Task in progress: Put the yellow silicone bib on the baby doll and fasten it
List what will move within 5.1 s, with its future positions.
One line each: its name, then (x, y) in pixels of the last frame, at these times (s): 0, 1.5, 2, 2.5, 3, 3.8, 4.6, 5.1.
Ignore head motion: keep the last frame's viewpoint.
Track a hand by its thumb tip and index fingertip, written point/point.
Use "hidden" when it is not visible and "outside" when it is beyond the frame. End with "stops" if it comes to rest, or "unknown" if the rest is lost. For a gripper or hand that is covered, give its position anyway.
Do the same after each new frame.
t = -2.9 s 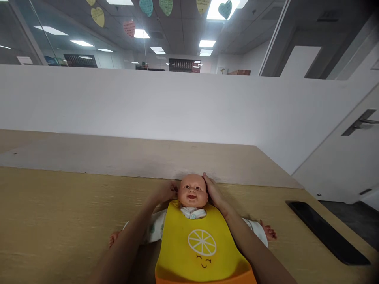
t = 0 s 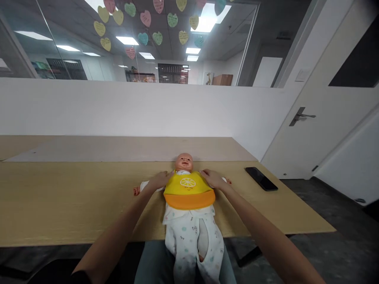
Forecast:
baby doll in white pajamas: (188, 199) outside outside outside outside outside outside outside
yellow silicone bib: (188, 190) outside outside outside outside outside outside outside
right hand: (199, 173)/(201, 177) outside outside outside outside (199, 281)/outside (204, 267)/(200, 265) unknown

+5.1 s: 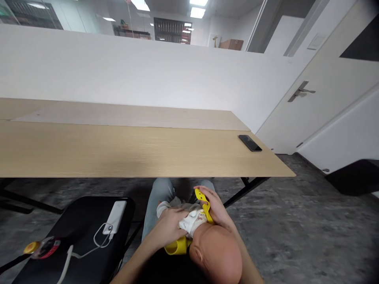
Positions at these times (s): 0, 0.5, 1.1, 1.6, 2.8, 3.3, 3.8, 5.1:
baby doll in white pajamas: (194, 231) (194, 218) (189, 215) (189, 186) hidden (189, 156) stops
yellow silicone bib: (174, 242) (169, 235) (184, 239) (189, 201) hidden (191, 155) (191, 157) (190, 137)
left hand: (187, 228)/(193, 220) (179, 211)/(178, 211) (181, 191)/(184, 189) (179, 159)/(180, 154) unknown

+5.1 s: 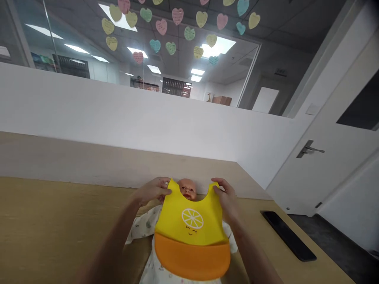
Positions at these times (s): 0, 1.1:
yellow silicone bib: (191, 230) (183, 240)
left hand: (173, 194)/(176, 190) (168, 204)/(171, 196)
right hand: (215, 189)/(212, 181) (198, 203)/(196, 201)

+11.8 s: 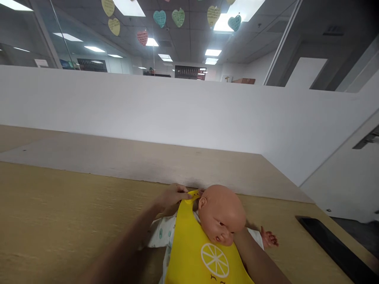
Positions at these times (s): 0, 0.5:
left hand: (193, 199)/(190, 201) (193, 214)/(201, 189)

